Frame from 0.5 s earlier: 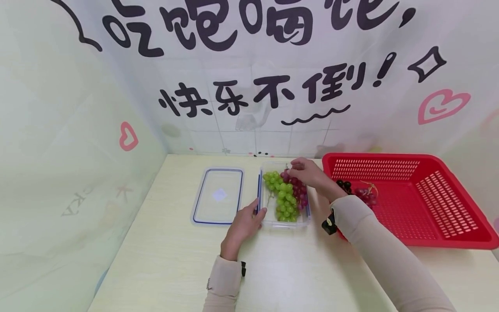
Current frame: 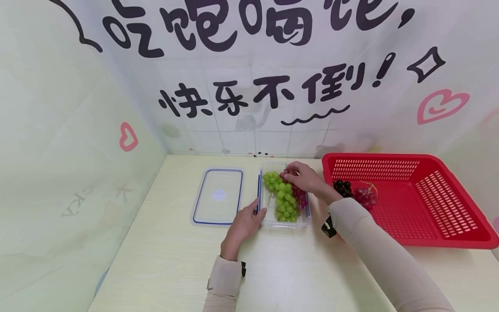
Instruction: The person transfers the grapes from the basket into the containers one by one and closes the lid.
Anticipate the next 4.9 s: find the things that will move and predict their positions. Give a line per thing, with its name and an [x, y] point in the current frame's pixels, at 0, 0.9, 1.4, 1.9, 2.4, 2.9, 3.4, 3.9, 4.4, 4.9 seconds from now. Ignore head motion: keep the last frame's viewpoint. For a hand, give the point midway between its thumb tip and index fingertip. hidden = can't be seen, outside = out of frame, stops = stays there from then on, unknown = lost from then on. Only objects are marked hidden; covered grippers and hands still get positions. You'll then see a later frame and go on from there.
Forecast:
right hand: [278, 172] [285, 164] [290, 160] [298, 157] [307, 156] [317, 158] [326, 163] [330, 167] [333, 173] [330, 179]

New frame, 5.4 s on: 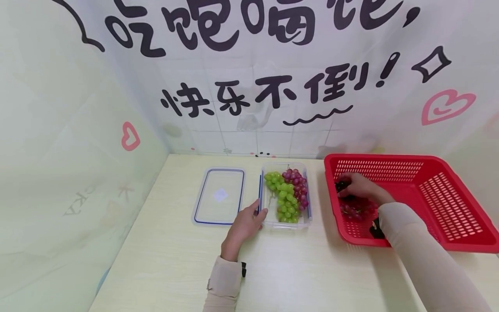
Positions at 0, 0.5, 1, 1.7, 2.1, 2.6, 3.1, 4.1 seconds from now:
bunch of black grapes: [342, 188] [342, 188] [342, 183] [342, 175] [340, 169] [332, 163] [309, 168] [288, 178]
right hand: [327, 188] [327, 189] [328, 184] [332, 170] [331, 163] [322, 155] [300, 162] [280, 172]

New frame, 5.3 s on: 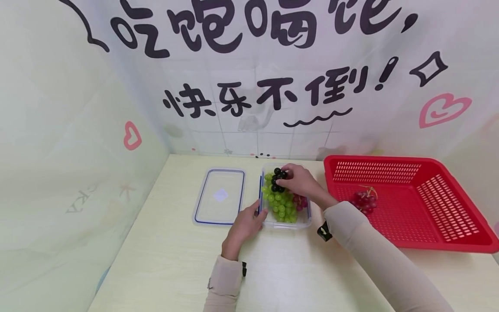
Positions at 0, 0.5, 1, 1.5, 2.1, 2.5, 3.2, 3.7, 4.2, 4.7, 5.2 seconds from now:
right hand: [272, 176] [276, 174] [281, 174] [284, 170] [296, 163] [310, 159] [331, 163] [338, 174] [342, 183] [345, 190] [344, 205]

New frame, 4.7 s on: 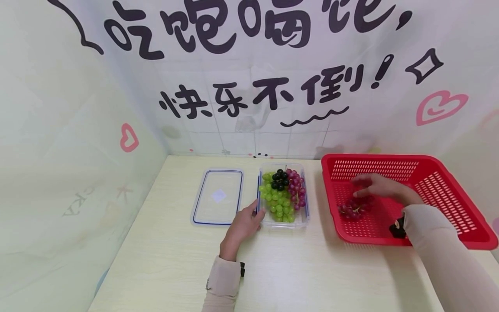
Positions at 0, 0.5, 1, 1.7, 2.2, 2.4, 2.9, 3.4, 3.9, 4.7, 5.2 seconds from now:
bunch of red grapes: [355, 207] [354, 204] [353, 204] [357, 208] [357, 204] [358, 201] [360, 195] [362, 188] [363, 182] [351, 176] [336, 179]
right hand: [343, 189] [342, 204] [344, 206] [347, 204] [351, 195] [353, 190] [355, 184] [358, 177] [359, 169] [349, 161] [334, 163]

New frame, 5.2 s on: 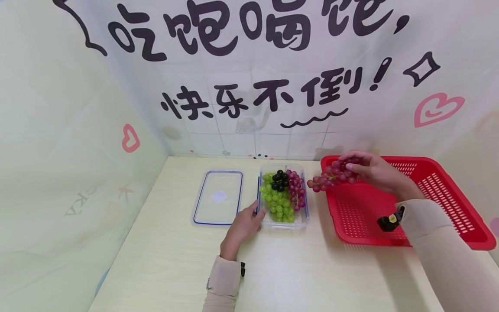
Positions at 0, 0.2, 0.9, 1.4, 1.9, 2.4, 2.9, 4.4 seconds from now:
bunch of red grapes: [335, 174] [329, 175] [317, 178] [310, 180] [303, 184] [295, 187] [285, 193] [283, 211]
right hand: [333, 164] [328, 164] [315, 165] [307, 166] [301, 169] [290, 171] [278, 176] [275, 201]

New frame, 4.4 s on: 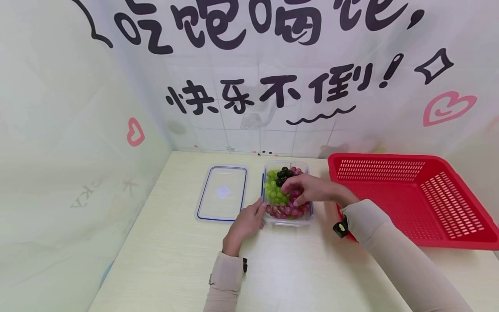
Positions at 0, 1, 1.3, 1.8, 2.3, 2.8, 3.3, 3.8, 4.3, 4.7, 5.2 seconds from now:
left hand: [257, 200] [257, 200] [257, 200] [257, 200] [248, 197] [229, 193] [212, 193] [200, 194] [194, 196] stops
right hand: [280, 199] [291, 182] [294, 182] [293, 182] [286, 177] [271, 173] [255, 179] [234, 193] [230, 197] stops

